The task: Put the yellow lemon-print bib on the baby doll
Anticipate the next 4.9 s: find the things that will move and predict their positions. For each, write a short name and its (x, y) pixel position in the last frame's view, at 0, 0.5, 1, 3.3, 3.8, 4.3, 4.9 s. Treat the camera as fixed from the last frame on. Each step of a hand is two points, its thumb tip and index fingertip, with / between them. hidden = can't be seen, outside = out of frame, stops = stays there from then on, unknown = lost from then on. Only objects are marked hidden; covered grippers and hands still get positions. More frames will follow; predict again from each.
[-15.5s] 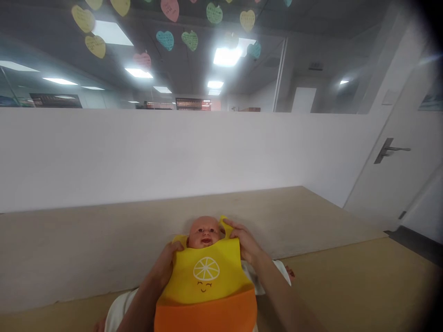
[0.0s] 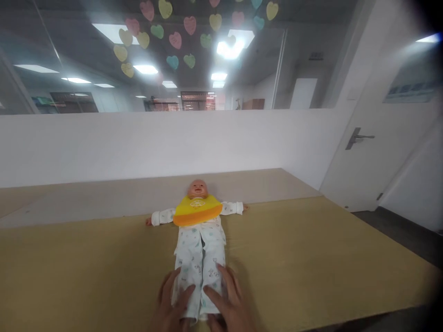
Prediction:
left hand: (179, 302)/(191, 288) (180, 304)/(184, 283) outside/(192, 318) (183, 311)/(197, 303) unknown
right hand: (222, 314)/(204, 292) (230, 311)/(223, 283) (230, 312)/(223, 286) (224, 318)/(217, 292) (230, 302)/(226, 301) (228, 292)/(222, 290) (229, 302)/(223, 290)

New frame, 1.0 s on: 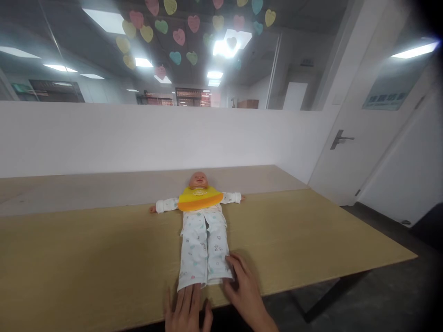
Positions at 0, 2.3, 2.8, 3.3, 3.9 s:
left hand: (203, 301)/(201, 284) (191, 280)/(203, 274) unknown
right hand: (233, 279)/(226, 258) (228, 282)/(222, 261) (232, 272)/(228, 271) (231, 263)/(224, 263) (231, 272)/(225, 264)

